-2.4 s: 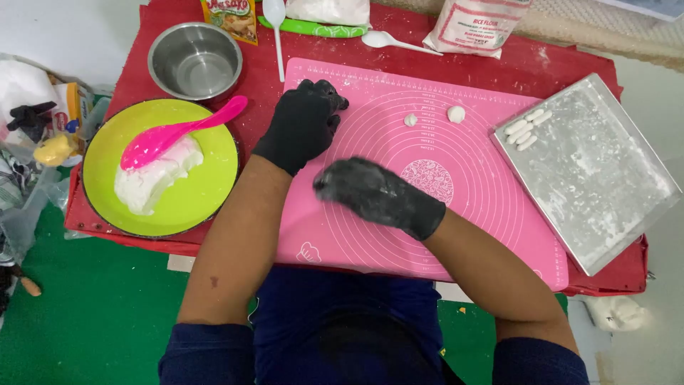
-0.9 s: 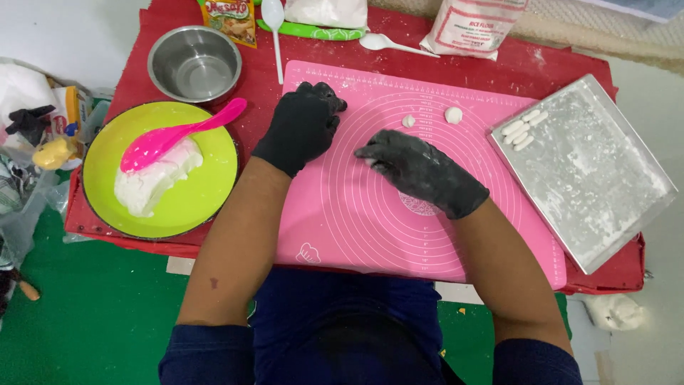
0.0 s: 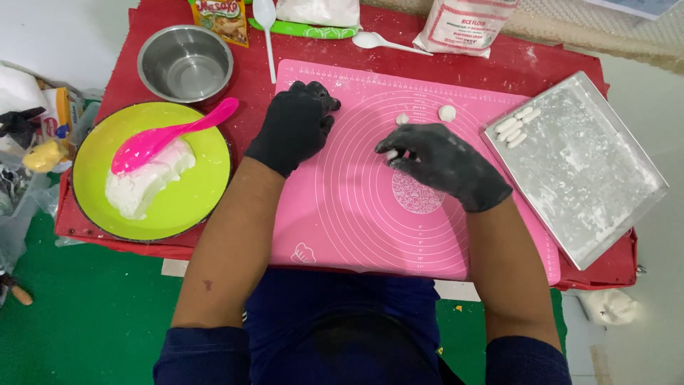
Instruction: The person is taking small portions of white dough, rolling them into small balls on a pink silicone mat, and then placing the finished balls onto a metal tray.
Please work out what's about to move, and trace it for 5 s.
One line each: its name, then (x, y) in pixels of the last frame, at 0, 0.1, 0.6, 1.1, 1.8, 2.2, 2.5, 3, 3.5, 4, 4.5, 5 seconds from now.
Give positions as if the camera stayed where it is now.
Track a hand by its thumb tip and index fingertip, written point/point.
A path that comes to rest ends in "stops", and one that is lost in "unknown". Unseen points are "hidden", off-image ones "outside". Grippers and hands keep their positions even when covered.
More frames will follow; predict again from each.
white dough piece (small log): (392, 155) (388, 159) (392, 156) (390, 159) (386, 164) (396, 177) (405, 187) (384, 160) (409, 201) (389, 166) (408, 200) (384, 164)
right hand: (383, 163)/(378, 150) (382, 167)/(375, 156) (383, 161)/(384, 159) (386, 180)/(389, 167) (372, 200)/(378, 143) (383, 223)/(382, 165) (408, 251)/(409, 192) (360, 169)/(364, 112) (409, 269)/(411, 202) (369, 190)/(379, 129) (411, 270)/(413, 202) (359, 178)/(366, 117)

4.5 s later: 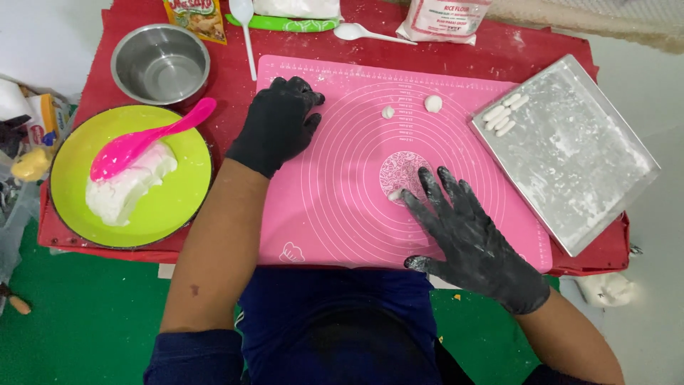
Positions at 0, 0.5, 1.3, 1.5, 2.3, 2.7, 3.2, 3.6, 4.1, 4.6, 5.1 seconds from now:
white dough piece (small log): (395, 195) (371, 159) (390, 189) (378, 165) (390, 179) (370, 152) (381, 153) (533, 92) (534, 101) (535, 108) (533, 109)
right hand: (400, 264)/(399, 196) (346, 174)/(350, 111) (391, 248)/(390, 183) (360, 198)/(367, 133) (401, 254)/(398, 187) (353, 169)/(350, 113) (390, 160)/(376, 143) (521, 99)/(538, 82) (539, 107)/(535, 100) (540, 107)/(531, 99) (539, 113)/(528, 103)

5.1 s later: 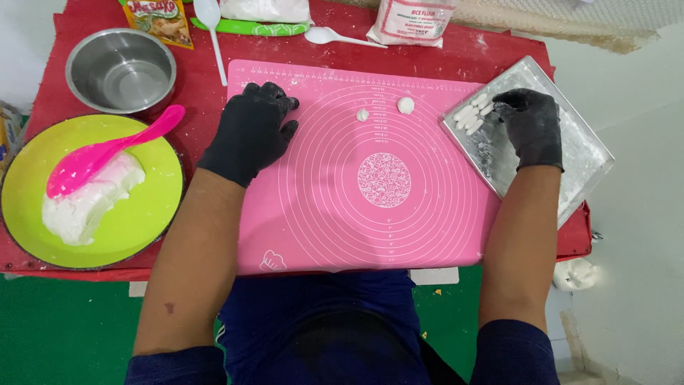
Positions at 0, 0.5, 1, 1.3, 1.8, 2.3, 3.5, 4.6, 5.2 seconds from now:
small white dough ball: (362, 114) (362, 114) (362, 114) (362, 114) (359, 111) hidden (347, 111) (360, 113) (353, 110)
left hand: (295, 123)/(293, 99) (295, 125)/(293, 100) (295, 125)/(293, 99) (294, 123)/(293, 99) (301, 134)/(296, 106) (311, 156)/(296, 105) stops
right hand: (504, 109)/(493, 101) (499, 107)/(494, 102) (505, 105)/(502, 99) (514, 93)/(516, 82) (371, 135)/(351, 119) (344, 112)/(337, 103) (347, 119)/(343, 115) (349, 116)/(347, 108) (352, 115)/(349, 109)

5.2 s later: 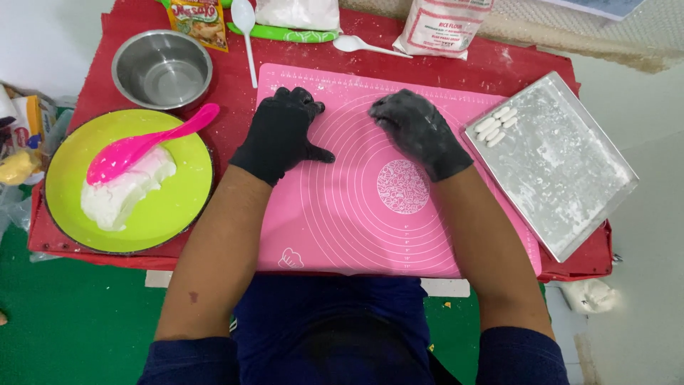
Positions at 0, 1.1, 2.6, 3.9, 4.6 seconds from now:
small white dough ball: (375, 117) (393, 99) hidden hidden hidden
left hand: (333, 161)/(320, 109) (336, 165)/(320, 109) (328, 175)/(321, 109) stops
right hand: (374, 122)/(372, 116) (393, 102)/(395, 97) (328, 127)/(325, 122) (328, 130)/(329, 127) (375, 100)/(373, 95)

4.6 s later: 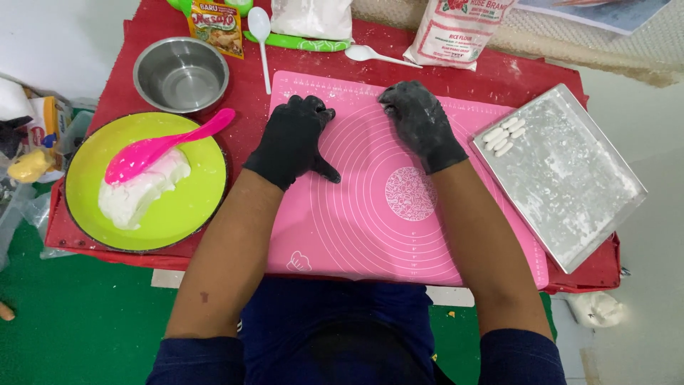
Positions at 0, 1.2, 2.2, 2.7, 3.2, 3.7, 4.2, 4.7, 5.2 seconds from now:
small white dough ball: hidden (376, 126) (412, 166) (427, 149) (379, 173) (389, 168) (391, 175) (386, 162) hidden
left hand: (335, 181)/(333, 115) (336, 180)/(333, 114) (342, 176)/(331, 114) (342, 174)/(330, 112) (368, 150)/(364, 117) (381, 167)/(387, 162) (382, 167)/(393, 166) (387, 162)/(391, 155) (384, 167)/(387, 153)
right hand: (385, 108)/(382, 104) (370, 128)/(369, 120) (409, 172)/(408, 159) (427, 152)/(422, 145) (374, 178)/(366, 169) (377, 168)/(379, 154) (381, 182)/(386, 163) (377, 172)/(382, 146) (376, 171)/(374, 153)

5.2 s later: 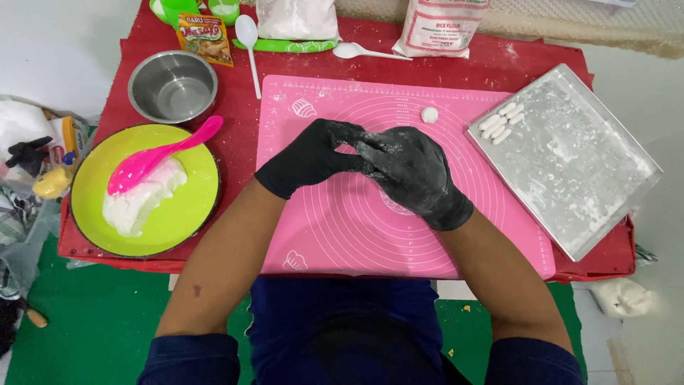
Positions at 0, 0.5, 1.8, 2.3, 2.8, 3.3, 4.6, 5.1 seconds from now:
small white dough ball: hidden hidden hidden hidden (337, 170) (339, 180) (383, 183) (367, 163)
left hand: (373, 164)/(375, 150) (343, 107)/(344, 84) (336, 131)/(336, 119) (334, 131)/(336, 118) (337, 132)/(337, 117) (340, 133)/(337, 115) stops
right hand: (364, 168)/(359, 151) (392, 139)/(382, 128) (338, 193)/(326, 184) (338, 184)/(322, 169) (342, 173)/(328, 163) (349, 185)/(342, 182) (370, 251)/(371, 186) (352, 196)/(357, 131)

